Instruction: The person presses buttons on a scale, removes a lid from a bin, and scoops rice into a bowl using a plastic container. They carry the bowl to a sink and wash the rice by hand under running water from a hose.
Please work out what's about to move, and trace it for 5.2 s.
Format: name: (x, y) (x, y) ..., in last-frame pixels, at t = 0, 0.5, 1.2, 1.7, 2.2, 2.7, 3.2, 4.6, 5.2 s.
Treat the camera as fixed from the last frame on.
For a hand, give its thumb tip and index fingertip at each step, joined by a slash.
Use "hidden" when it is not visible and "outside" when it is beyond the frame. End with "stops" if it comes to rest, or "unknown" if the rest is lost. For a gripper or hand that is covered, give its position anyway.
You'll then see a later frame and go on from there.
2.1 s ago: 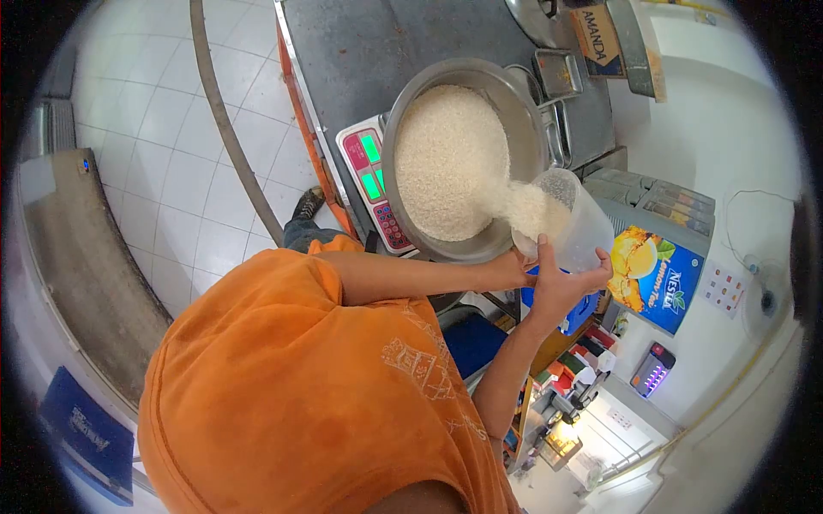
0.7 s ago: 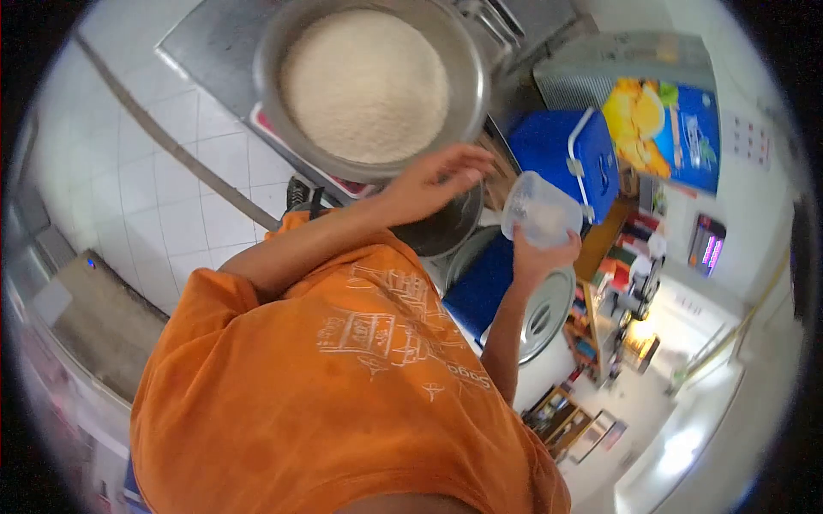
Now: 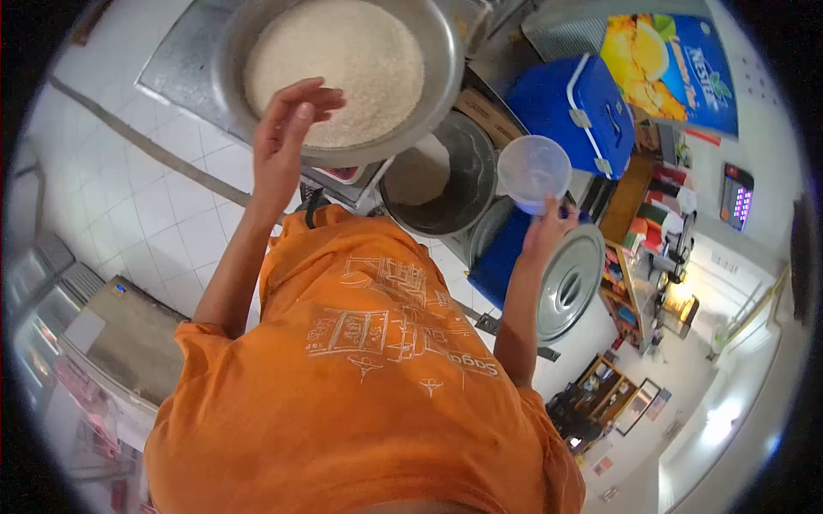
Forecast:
translucent plastic container: (534, 173) (414, 49) (530, 65) (586, 134) (621, 204) (438, 184) (438, 184) hidden hidden
round grey-green bin lid: (567, 284) (567, 284) (567, 284) (567, 284) (567, 284) (567, 284) (602, 313) (447, 180) (434, 172)
left hand: (310, 105)/(323, 82) (344, 174)/(359, 159) (311, 185)/(332, 167) (330, 204)/(349, 190) (376, 225)/(389, 219) (440, 271)/(446, 260) (501, 297)/(503, 288) (425, 298)/(414, 291) (382, 295)/(380, 289)
right hand: (547, 194)/(574, 199) (358, 87)/(393, 19) (539, 68)/(523, 60) (598, 161)/(598, 144) (576, 219)/(635, 239) (445, 218)/(451, 219) (529, 308)/(526, 303) (452, 232)/(445, 233) (437, 231)/(438, 233)

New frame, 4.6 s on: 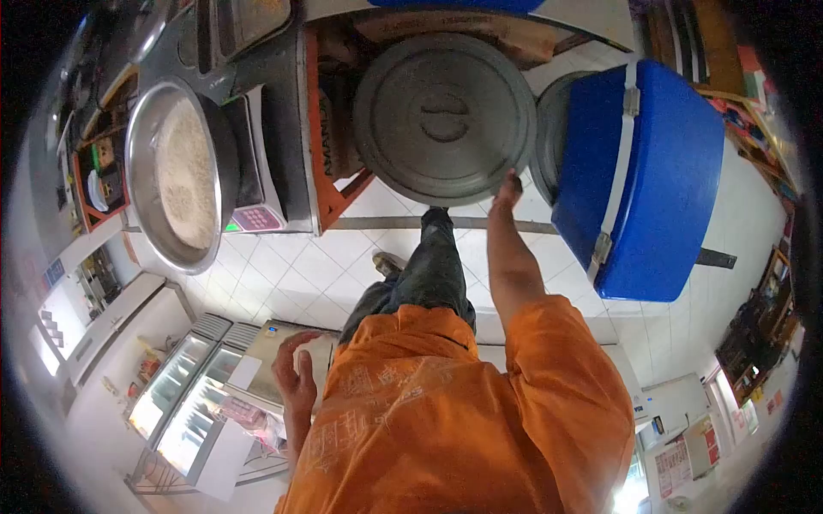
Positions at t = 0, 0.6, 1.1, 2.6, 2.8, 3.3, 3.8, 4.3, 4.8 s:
large steel bowl of rice: (177, 175) (177, 175) (177, 175) (103, 284) (102, 293) (95, 294) (90, 297) (85, 292) (81, 287)
round grey-green bin lid: (444, 120) (438, 116) (306, 166) hidden hidden hidden hidden hidden hidden
left hand: (305, 350)/(310, 337) (279, 350)/(288, 339) (146, 255)/(142, 248) (115, 309)/(115, 308) (110, 317)/(112, 316) (105, 313)/(106, 314) (96, 314)/(97, 315) (89, 307)/(89, 308) (84, 300)/(84, 301)
right hand: (509, 167)/(507, 171) (490, 176)/(498, 175) (277, 150)/(283, 142) (85, 264)/(86, 262) (88, 271)/(88, 270) (82, 282)/(82, 281) (79, 286)/(79, 284) (76, 281)/(76, 280) (73, 278)/(73, 278)

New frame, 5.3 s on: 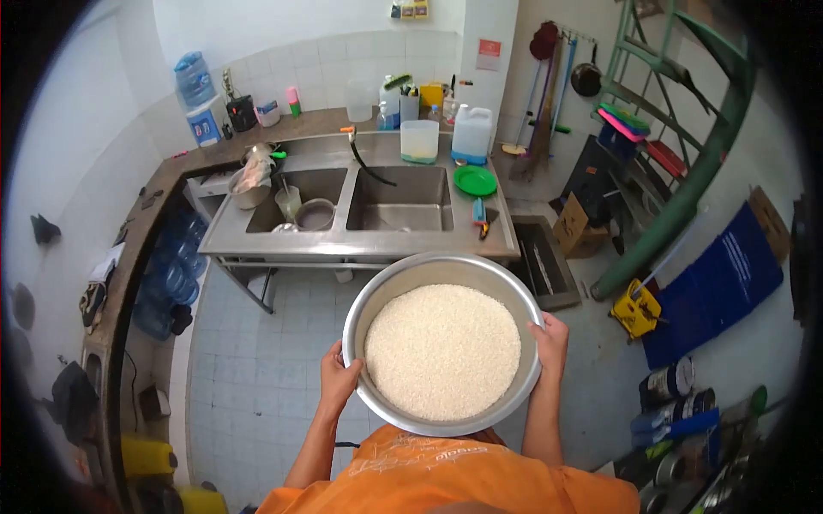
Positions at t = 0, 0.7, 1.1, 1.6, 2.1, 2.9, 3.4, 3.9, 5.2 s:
large steel bowl of rice: (442, 344) (398, 222) (400, 224) (403, 243) (400, 226) (403, 221) (403, 221) (400, 219) (405, 228)
left hand: (362, 358)/(360, 341) (351, 210)/(347, 205) (361, 214)/(353, 215) (369, 247)/(361, 251) (345, 159)/(344, 154) (351, 133)/(344, 138) (340, 141)/(344, 154) (381, 214)/(379, 216) (371, 223)/(366, 239)
right hand: (530, 324)/(530, 313) (444, 203)/(447, 204) (442, 206)/(447, 211) (439, 219)/(442, 221) (432, 220)/(436, 215) (424, 215)/(424, 212) (426, 220)/(427, 219) (402, 214)/(408, 214) (409, 224)/(413, 227)

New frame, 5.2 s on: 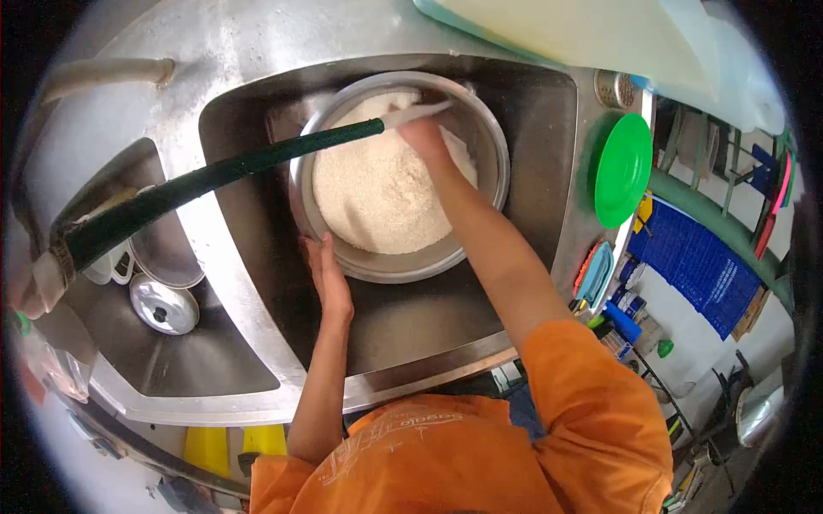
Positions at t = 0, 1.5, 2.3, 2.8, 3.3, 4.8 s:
right hand: (391, 112)/(398, 110) (404, 216)/(402, 206) (395, 187)/(395, 173) (428, 198)/(430, 197) (421, 166)/(427, 152) (417, 165)/(411, 148)

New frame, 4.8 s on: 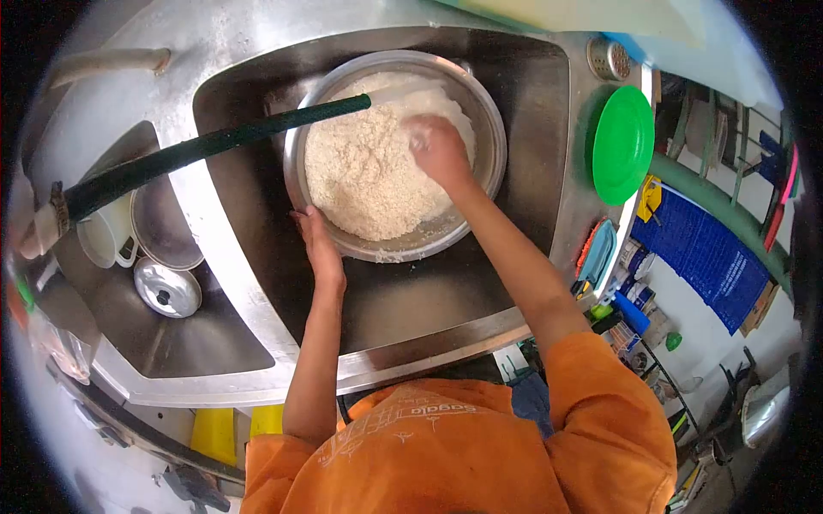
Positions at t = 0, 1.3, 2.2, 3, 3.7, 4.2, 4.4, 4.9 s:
left hand: (308, 210)/(300, 210) (276, 225)/(302, 201) stops
right hand: (412, 142)/(406, 126) (318, 199)/(316, 182) (404, 211)/(389, 208) (390, 170)/(398, 139) (352, 178)/(365, 135) (374, 211)/(364, 177) (380, 185)/(396, 174) (389, 178)/(398, 173)

